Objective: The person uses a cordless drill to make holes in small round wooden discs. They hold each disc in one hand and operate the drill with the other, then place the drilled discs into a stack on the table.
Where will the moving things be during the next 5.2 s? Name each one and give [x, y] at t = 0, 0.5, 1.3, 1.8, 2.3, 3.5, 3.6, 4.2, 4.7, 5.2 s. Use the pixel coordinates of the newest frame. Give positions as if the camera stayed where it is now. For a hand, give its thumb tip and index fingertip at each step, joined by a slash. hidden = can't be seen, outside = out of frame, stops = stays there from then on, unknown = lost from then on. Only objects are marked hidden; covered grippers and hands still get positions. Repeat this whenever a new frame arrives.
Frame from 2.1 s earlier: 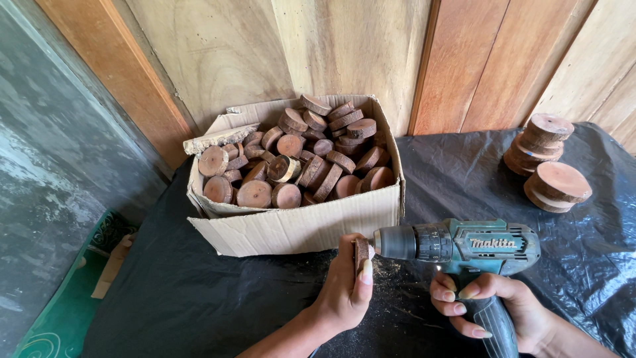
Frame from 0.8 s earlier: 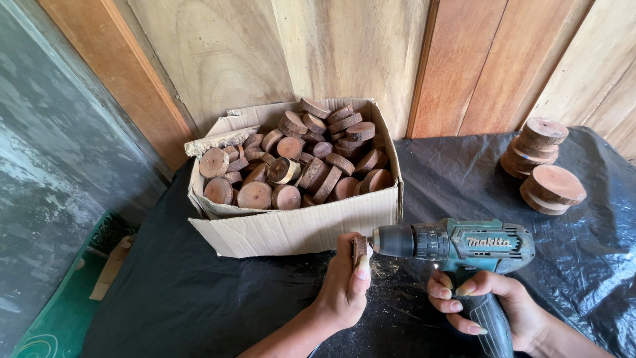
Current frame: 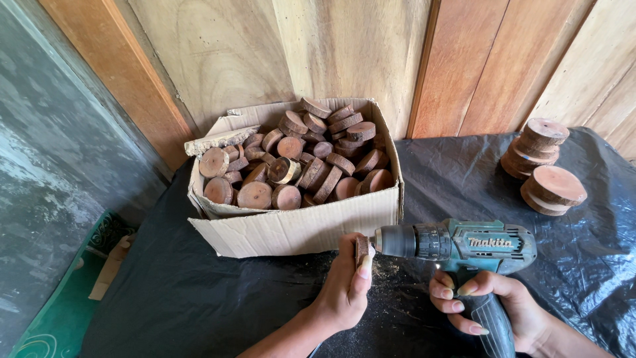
teal Makita cordless drill: [474, 251] [476, 251] [483, 250] [502, 243] [468, 247] [460, 253] [460, 253] [453, 255] [459, 254] [459, 254]
round wooden disc with bark edge: [361, 255] [360, 255] [353, 250] [339, 249] [354, 249] [352, 245] [351, 245] [340, 244] [349, 245] [353, 245]
left hand: [367, 265]/[373, 257] [363, 263]/[370, 251] [356, 254]/[363, 249] [317, 244]/[359, 231] [329, 240]/[371, 227] [343, 231]/[370, 229] [344, 230]/[368, 231] [352, 229]/[362, 244] [366, 239]/[371, 243] [367, 243]/[373, 236]
right hand: [469, 293]/[453, 288] [471, 294]/[453, 288] [479, 292]/[460, 286] [499, 282]/[469, 273] [468, 283]/[440, 280] [455, 273]/[450, 293] [455, 274]/[450, 292] [456, 295]/[490, 319] [402, 268]/[423, 262] [375, 267]/[385, 260]

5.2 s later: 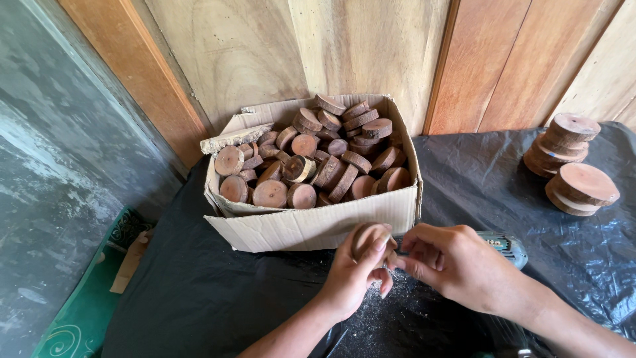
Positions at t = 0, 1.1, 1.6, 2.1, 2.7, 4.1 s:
round wooden disc with bark edge: [371, 244] [388, 260] [396, 238] [405, 257] [482, 183] [599, 174]
left hand: [385, 242]/[391, 235] [377, 239]/[387, 230] [390, 246]/[387, 259] [393, 254]/[393, 260] [359, 236]/[375, 253] [372, 243]/[377, 256]
right hand: [394, 267]/[404, 260] [406, 263]/[389, 250] [415, 242]/[400, 230] [415, 284]/[389, 239] [467, 203]/[485, 174] [496, 183]/[508, 199]

